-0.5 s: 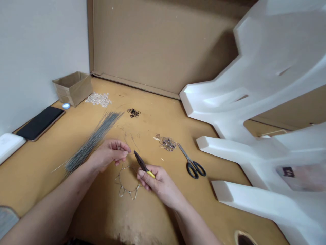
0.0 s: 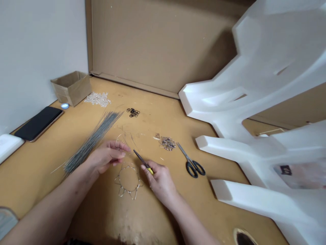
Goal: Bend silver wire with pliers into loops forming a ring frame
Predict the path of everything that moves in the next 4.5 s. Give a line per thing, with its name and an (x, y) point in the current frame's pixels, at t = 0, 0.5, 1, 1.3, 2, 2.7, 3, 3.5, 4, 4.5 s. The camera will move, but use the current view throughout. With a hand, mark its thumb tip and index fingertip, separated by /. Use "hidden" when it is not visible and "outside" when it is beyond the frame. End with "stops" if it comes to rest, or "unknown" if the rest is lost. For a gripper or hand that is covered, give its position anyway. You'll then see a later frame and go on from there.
strand of silver wire: (117, 140) (122, 134) (129, 153) (132, 153) (131, 150) (134, 153) stops
left hand: (127, 155)/(128, 151) (124, 140)/(119, 133) (131, 157)/(132, 159) (130, 157)/(132, 159) (128, 153)/(131, 151) (130, 157)/(134, 155) (130, 158)/(134, 156) (130, 159)/(136, 156) (131, 161)/(135, 158) (129, 157)/(134, 155)

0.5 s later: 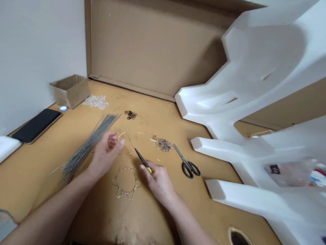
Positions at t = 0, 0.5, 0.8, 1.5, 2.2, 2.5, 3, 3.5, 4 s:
strand of silver wire: (120, 135) (127, 154) (129, 154) (128, 151) (131, 154) stops
left hand: (122, 141)/(117, 134) (128, 157)/(130, 159) (127, 157)/(129, 160) (125, 154)/(129, 152) (128, 158)/(132, 156) (128, 158)/(132, 156) (128, 160)/(133, 157) (128, 161)/(133, 159) (126, 157)/(132, 155)

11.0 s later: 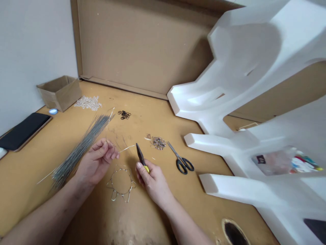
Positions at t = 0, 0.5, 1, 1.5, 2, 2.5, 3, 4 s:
yellow-handled pliers: (143, 162) (143, 160) (154, 156) (149, 160) (163, 172) stops
strand of silver wire: (108, 142) (109, 144) (106, 135) (113, 141) (123, 146) (130, 152) (116, 176) (112, 168)
left hand: (110, 141)/(110, 149) (111, 144)/(112, 149) (107, 137)/(109, 138) (113, 142)/(114, 144) (120, 148)/(120, 151) (126, 157)/(124, 161) (128, 158)/(124, 160) (122, 154)/(118, 153)
right hand: (135, 160)/(140, 174) (136, 158)/(142, 171) (150, 157)/(153, 156) (146, 154)/(146, 156) (130, 135)/(130, 138) (141, 133)/(143, 137) (128, 140)/(132, 142) (130, 153)/(129, 152)

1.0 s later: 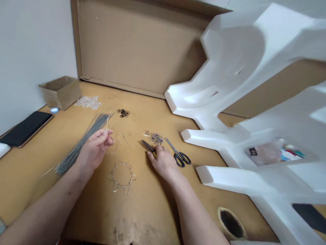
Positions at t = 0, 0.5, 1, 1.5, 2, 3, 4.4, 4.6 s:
yellow-handled pliers: (153, 150) (148, 153) (161, 160) stops
strand of silver wire: (107, 129) (114, 135) (123, 139) (130, 144) (118, 166) (113, 161) (115, 156) (117, 156)
left hand: (109, 131)/(110, 132) (114, 135)/(115, 137) (120, 141)/(121, 144) (127, 150)/(124, 154) (128, 149)/(125, 152) (123, 147)/(118, 147) (124, 144)/(120, 146) (125, 146)/(121, 147)
right hand: (149, 151)/(152, 151) (145, 148)/(146, 150) (130, 127)/(130, 131) (140, 126)/(142, 130) (129, 133)/(132, 135) (130, 148)/(128, 147) (122, 142)/(124, 143) (123, 144)/(123, 145)

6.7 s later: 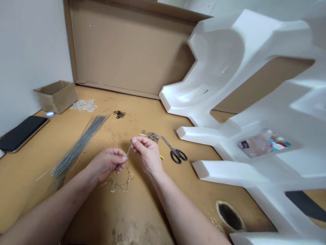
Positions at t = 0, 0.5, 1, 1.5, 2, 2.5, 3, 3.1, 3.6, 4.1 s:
strand of silver wire: (127, 154) (127, 156) (128, 153) (127, 149) (113, 138) (121, 135) (123, 151) (124, 152) (137, 140) (137, 138)
left hand: (129, 158)/(125, 159) (130, 159)/(124, 160) (128, 151)/(128, 156) (128, 153)/(127, 147) (121, 147)/(117, 148) (124, 153)/(119, 154) (126, 157)/(122, 158) (127, 156)/(123, 158) (127, 157)/(127, 160) (128, 164)/(127, 163)
right hand: (131, 138)/(132, 141) (133, 139)/(132, 143) (137, 136)/(136, 140) (129, 141)/(131, 143) (116, 154)/(116, 157) (124, 148)/(123, 145) (123, 150)/(124, 151) (124, 148)/(125, 152) (132, 141)/(134, 146) (133, 142)/(135, 147)

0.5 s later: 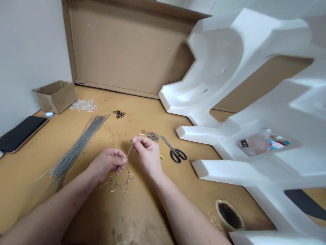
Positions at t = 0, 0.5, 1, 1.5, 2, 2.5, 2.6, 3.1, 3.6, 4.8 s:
strand of silver wire: (127, 156) (127, 153) (126, 148) (113, 138) (120, 134) (122, 150) (124, 151) (136, 139) (137, 138) (140, 137)
left hand: (129, 159)/(124, 160) (127, 151)/(127, 155) (127, 152)/(127, 147) (120, 146)/(117, 148) (123, 152)/(119, 154) (126, 157)/(122, 158) (126, 156)/(122, 158) (126, 157)/(126, 159) (127, 164)/(126, 162) (129, 162)/(125, 164)
right hand: (132, 138)/(131, 143) (136, 135)/(136, 140) (129, 141)/(131, 143) (115, 154)/(115, 156) (124, 147)/(122, 145) (123, 150)/(123, 151) (124, 148)/(125, 152) (132, 140)/(133, 145) (132, 142)/(134, 147) (136, 141)/(138, 147)

